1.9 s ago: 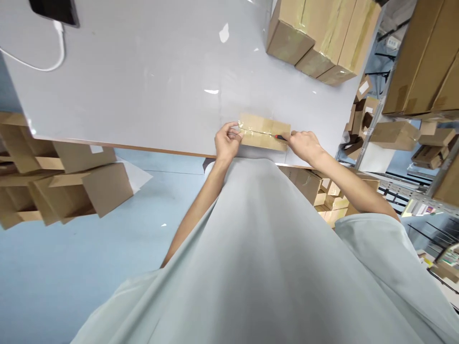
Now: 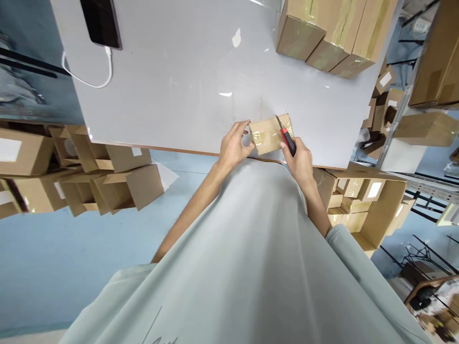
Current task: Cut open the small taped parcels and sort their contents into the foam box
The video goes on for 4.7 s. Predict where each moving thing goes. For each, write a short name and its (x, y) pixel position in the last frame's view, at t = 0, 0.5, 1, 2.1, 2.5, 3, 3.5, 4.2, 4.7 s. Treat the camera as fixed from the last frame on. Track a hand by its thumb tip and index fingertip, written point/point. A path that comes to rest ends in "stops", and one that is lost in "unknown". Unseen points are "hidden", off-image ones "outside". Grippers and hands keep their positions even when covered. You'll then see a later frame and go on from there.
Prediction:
small taped cardboard parcel: (271, 135) (273, 135) (275, 139) (278, 139) (278, 139) (276, 136) (261, 136) stops
red and black utility knife: (288, 140) (262, 149) (254, 149) (260, 154) (262, 154) (306, 149) (292, 140) (294, 143) (288, 149)
left hand: (254, 143)/(253, 121) (255, 143)/(254, 124) (255, 148)/(258, 130) (264, 130)/(264, 127) (262, 128)/(261, 126) (260, 122)/(258, 121) (245, 118)/(242, 116) (275, 133)/(276, 129) (276, 136)/(277, 130)
right hand: (283, 143)/(283, 141) (267, 158)/(264, 143) (264, 164)/(264, 144) (270, 168)/(271, 153) (270, 171)/(271, 155) (297, 153)/(299, 149) (278, 142)/(280, 149) (286, 150)/(286, 142) (284, 157)/(287, 144)

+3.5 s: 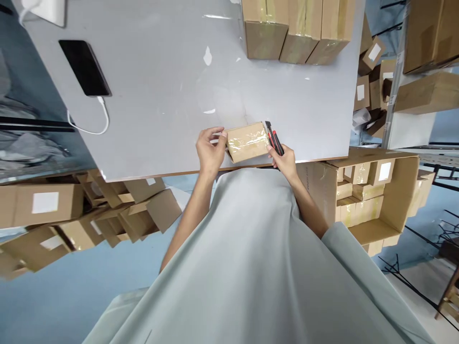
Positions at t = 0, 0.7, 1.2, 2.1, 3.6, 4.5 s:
red and black utility knife: (275, 141) (279, 144) (274, 151) (268, 152) (298, 135) (296, 142)
left hand: (227, 130)/(226, 128) (260, 137)/(261, 132) (262, 140)/(263, 133) (270, 159)/(266, 135) (242, 157)/(218, 140) (229, 152)/(228, 139)
right hand: (266, 144)/(270, 151) (275, 151)/(275, 143) (275, 159)/(277, 145) (271, 164)/(280, 146) (295, 139)/(297, 135) (259, 139)/(259, 141)

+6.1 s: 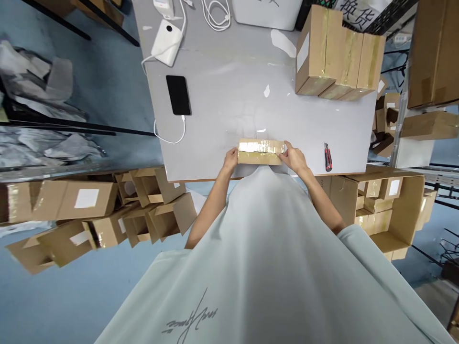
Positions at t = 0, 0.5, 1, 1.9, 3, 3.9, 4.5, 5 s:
small taped cardboard parcel: (261, 152) (265, 145) (266, 148) (270, 153) (279, 148) stops
pink illustrated booklet: hidden hidden (270, 154) (270, 154) (275, 157) (271, 135) (285, 129) (290, 137)
left hand: (242, 148)/(242, 152) (245, 146)/(241, 144) (253, 158)/(244, 160) (263, 155)/(251, 147) (239, 141)/(244, 144) (265, 149)/(259, 148) (283, 149)/(277, 145) (286, 159)/(282, 158)
right hand: (277, 153)/(283, 142) (280, 142)/(284, 137) (285, 132)/(286, 137) (293, 157)/(288, 149) (289, 170)/(281, 166) (287, 148)/(286, 142) (282, 147)/(284, 131) (295, 146)/(291, 147)

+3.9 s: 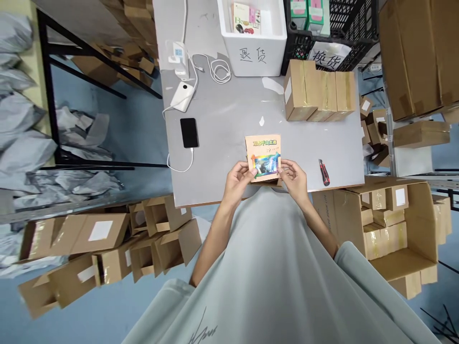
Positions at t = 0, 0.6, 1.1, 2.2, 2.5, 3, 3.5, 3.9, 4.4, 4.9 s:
pink illustrated booklet: (263, 158) (274, 151) (279, 157) (268, 157) (267, 163) (265, 161) (268, 157) (268, 163) (271, 163) (266, 155)
left hand: (257, 170)/(253, 169) (272, 168)/(268, 165) (277, 176)/(273, 176) (280, 180)/(275, 175) (258, 164)/(249, 156) (259, 166)/(259, 167) (268, 173)/(267, 170) (265, 168)/(262, 167) (264, 167)/(261, 168) (264, 165)/(262, 164)
right hand: (277, 167)/(278, 162) (272, 166)/(274, 153) (283, 164)/(282, 166) (273, 166)/(272, 165) (279, 162)/(274, 165) (280, 161)/(277, 157) (265, 173)/(268, 162) (277, 163)/(274, 162) (281, 160)/(280, 155) (265, 173)/(265, 154)

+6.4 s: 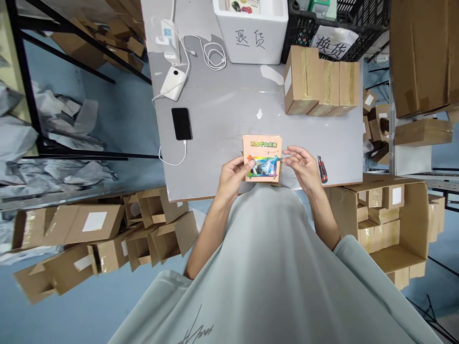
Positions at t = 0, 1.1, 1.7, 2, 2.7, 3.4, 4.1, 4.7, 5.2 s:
pink illustrated booklet: (262, 159) (266, 168) (265, 160) (267, 162) (267, 155) (267, 165) (261, 160) (258, 90) outside
left hand: (257, 161)/(255, 161) (255, 167)/(257, 170) (253, 166)/(250, 154) (249, 166)/(253, 160) (244, 156)/(253, 158) (252, 163)/(253, 166) (253, 150)/(250, 145) (246, 68)/(240, 62) (216, 115)/(214, 115)
right hand: (284, 159)/(286, 149) (280, 165)/(279, 171) (277, 165)/(279, 147) (280, 162)/(276, 158) (278, 158)/(275, 157) (281, 169)/(276, 174) (273, 155)/(274, 150) (265, 75)/(267, 68) (280, 108)/(281, 114)

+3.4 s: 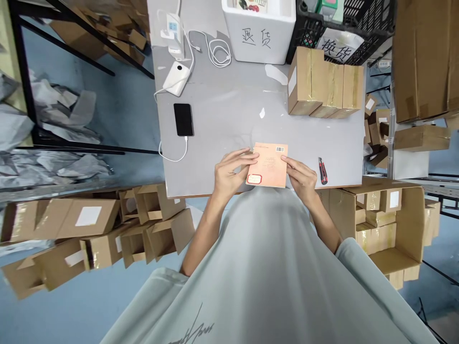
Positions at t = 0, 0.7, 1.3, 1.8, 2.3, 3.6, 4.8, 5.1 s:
small taped cardboard parcel: (261, 168) (261, 168) (261, 168) (261, 168) (264, 167) (151, 239) (117, 250) (117, 250)
pink illustrated booklet: (268, 164) (262, 159) (262, 89) outside outside hidden hidden hidden
left hand: (255, 162)/(256, 165) (257, 148)/(254, 144) (254, 66)/(248, 60) (220, 112)/(218, 112) (247, 166)/(242, 165) (103, 308)/(108, 296) (59, 325)/(62, 324) (42, 336)/(51, 332)
right hand: (284, 169)/(279, 174) (276, 155)/(277, 150) (272, 74)/(274, 68) (284, 109)/(285, 114) (278, 174)/(278, 169) (110, 281)/(132, 249) (47, 281)/(60, 275) (22, 288)/(39, 279)

